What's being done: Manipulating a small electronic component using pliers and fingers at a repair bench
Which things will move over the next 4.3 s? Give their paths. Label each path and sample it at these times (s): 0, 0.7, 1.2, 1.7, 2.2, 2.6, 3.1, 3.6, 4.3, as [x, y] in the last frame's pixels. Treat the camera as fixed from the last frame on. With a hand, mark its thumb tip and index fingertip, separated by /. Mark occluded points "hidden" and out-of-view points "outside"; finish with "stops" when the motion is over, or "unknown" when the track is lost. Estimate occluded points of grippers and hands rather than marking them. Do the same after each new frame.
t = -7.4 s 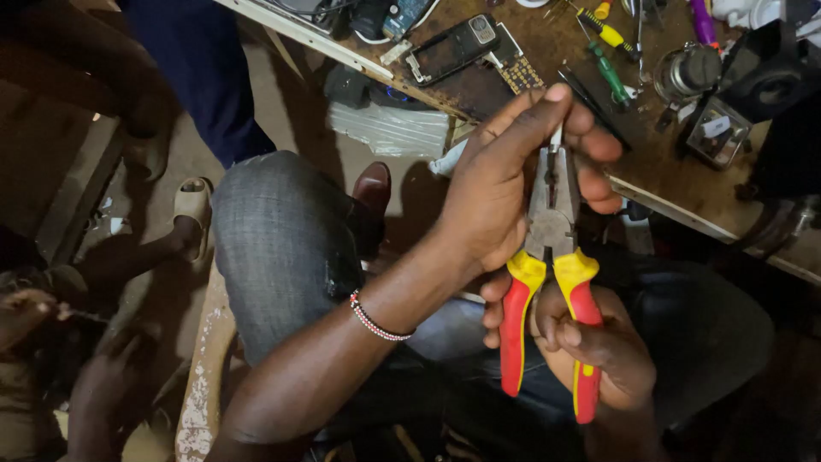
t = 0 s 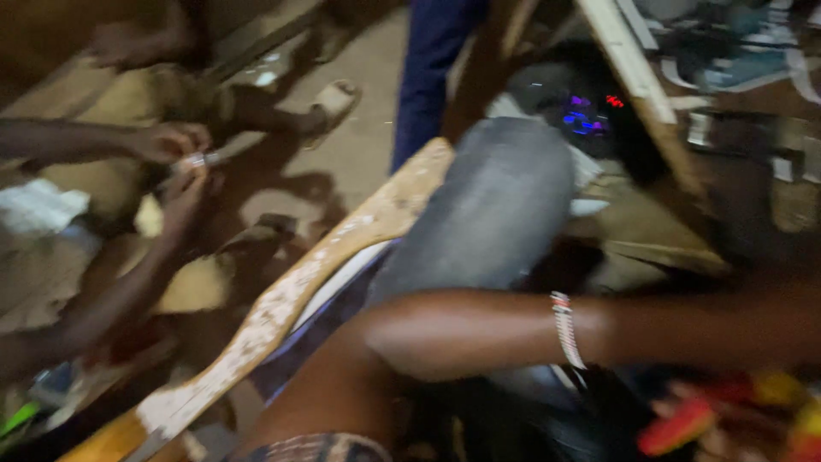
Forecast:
red and yellow handled pliers: [789, 408] outside outside outside outside outside outside outside outside
right hand: [736, 396]/[693, 380] outside/[739, 434] outside outside/[774, 459] outside outside outside outside outside

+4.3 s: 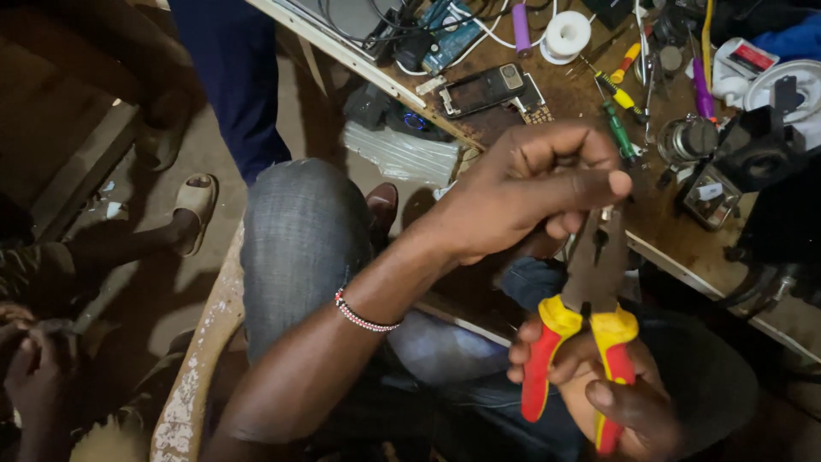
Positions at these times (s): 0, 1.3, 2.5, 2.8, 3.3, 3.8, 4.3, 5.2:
red and yellow handled pliers: [589, 303] [598, 312] [597, 326] [590, 321] [565, 321] [599, 311] stops
small white cylindrical component: [607, 208] [621, 214] [614, 219] [607, 217] [607, 205] [610, 188] [619, 204] [620, 208]
left hand: [620, 185]/[610, 192] [626, 191]/[627, 194] [621, 186]/[635, 208] [618, 185]/[625, 212] [618, 176]/[623, 202] [613, 152]/[626, 175] [625, 165]/[639, 201] [628, 170]/[644, 198]
right hand: [599, 392]/[559, 377] [608, 405]/[564, 385] [617, 404]/[572, 406] [613, 402]/[568, 405] [593, 399]/[563, 408] [611, 401]/[594, 403] [613, 407]/[590, 402] [603, 403]/[587, 401]

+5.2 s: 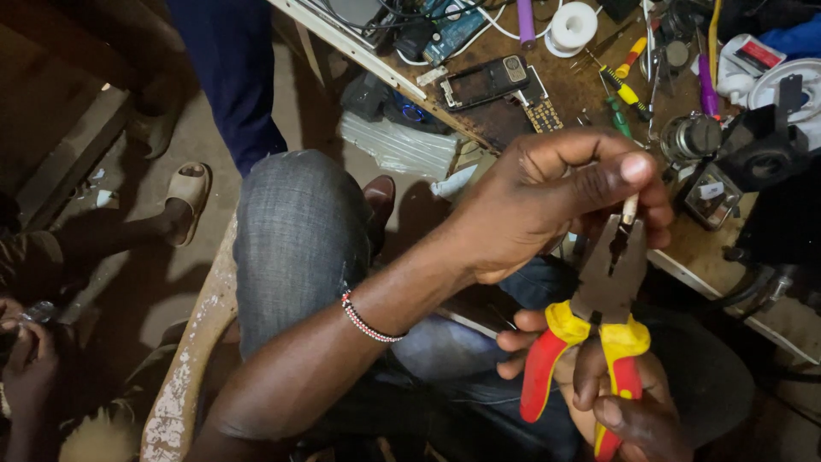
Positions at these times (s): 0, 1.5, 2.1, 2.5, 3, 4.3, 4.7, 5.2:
red and yellow handled pliers: [598, 313] [560, 302] [563, 297] [568, 307] [580, 313] [580, 324] [569, 323] [558, 314]
small white cylindrical component: [630, 208] [605, 205] [605, 202] [621, 209] [626, 205] [627, 235] stops
left hand: [640, 168]/[655, 198] [614, 169]/[624, 200] [623, 159]/[627, 190] [624, 182]/[640, 204] [623, 172]/[647, 202] [662, 204]/[634, 222] [657, 190]/[615, 221] [639, 174]/[619, 215]
right hand: [604, 406]/[587, 403] [543, 383]/[534, 390] [539, 370]/[529, 374] [565, 404]/[555, 396] [585, 405]/[572, 403] [574, 413]/[572, 408] [541, 394]/[545, 398] [525, 370]/[527, 364]

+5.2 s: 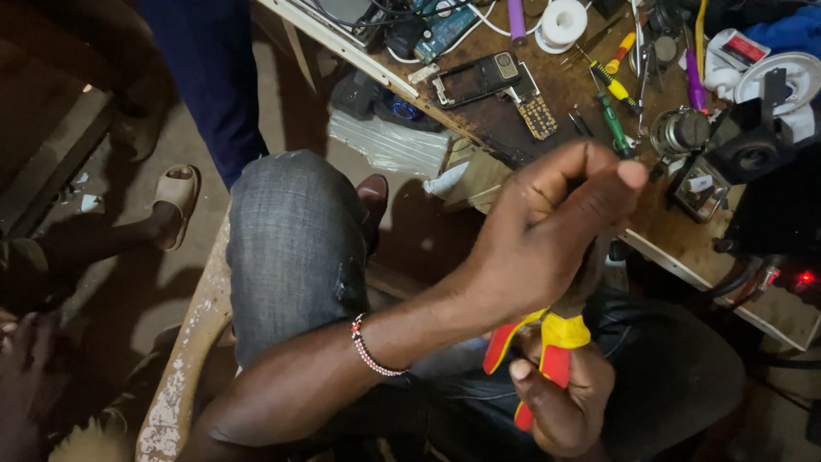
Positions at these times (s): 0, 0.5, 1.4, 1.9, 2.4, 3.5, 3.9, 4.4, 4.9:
red and yellow handled pliers: [554, 311] [577, 317] [563, 305] [550, 313] [572, 305] [572, 308] [574, 314] [573, 320] [583, 314]
small white cylindrical component: [623, 226] [623, 224] [598, 221] [594, 200] [589, 178] [617, 214] [614, 223] [612, 223] [628, 223]
left hand: [635, 171]/[615, 212] [643, 189]/[647, 199] [633, 190]/[586, 216] [602, 174]/[611, 184] [585, 146]/[594, 156] [646, 175]/[630, 204] [652, 185]/[623, 211] [646, 183]/[614, 224] [650, 189]/[649, 213]
right hand: [522, 367]/[524, 361] [563, 405]/[560, 398] [534, 379]/[540, 330] [513, 363]/[512, 366] [549, 383]/[556, 380] [565, 402]/[554, 400] [573, 402]/[562, 403] [573, 406]/[562, 408] [578, 401]/[570, 401]

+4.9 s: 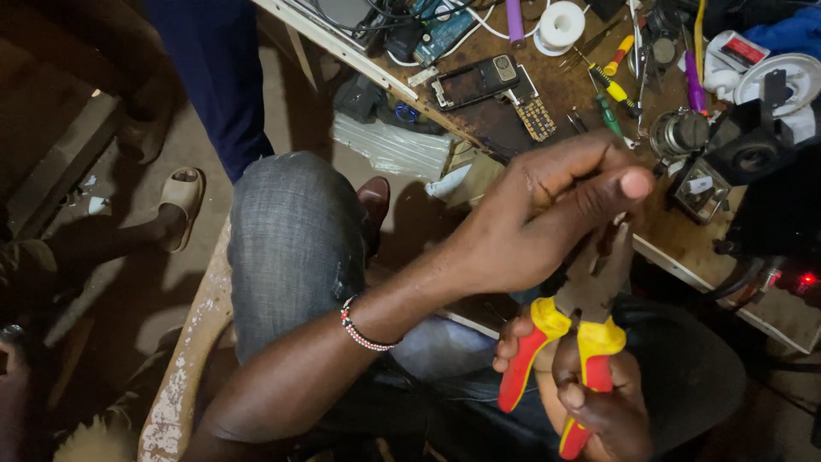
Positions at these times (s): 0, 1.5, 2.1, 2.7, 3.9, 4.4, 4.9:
red and yellow handled pliers: [580, 309] [571, 298] [581, 300] stops
small white cylindrical component: [620, 217] [610, 179] [621, 198] [606, 203] [618, 188] [613, 193] [613, 196]
left hand: [639, 182]/[641, 207] [603, 148]/[636, 180] [617, 164]/[646, 194] [622, 168]/[639, 182] [619, 157]/[635, 182] [623, 158]/[628, 184] [622, 165]/[630, 186]
right hand: [574, 395]/[567, 395] [572, 383]/[563, 391] [586, 388]/[573, 391] [582, 383]/[572, 388] [590, 370]/[575, 379] stops

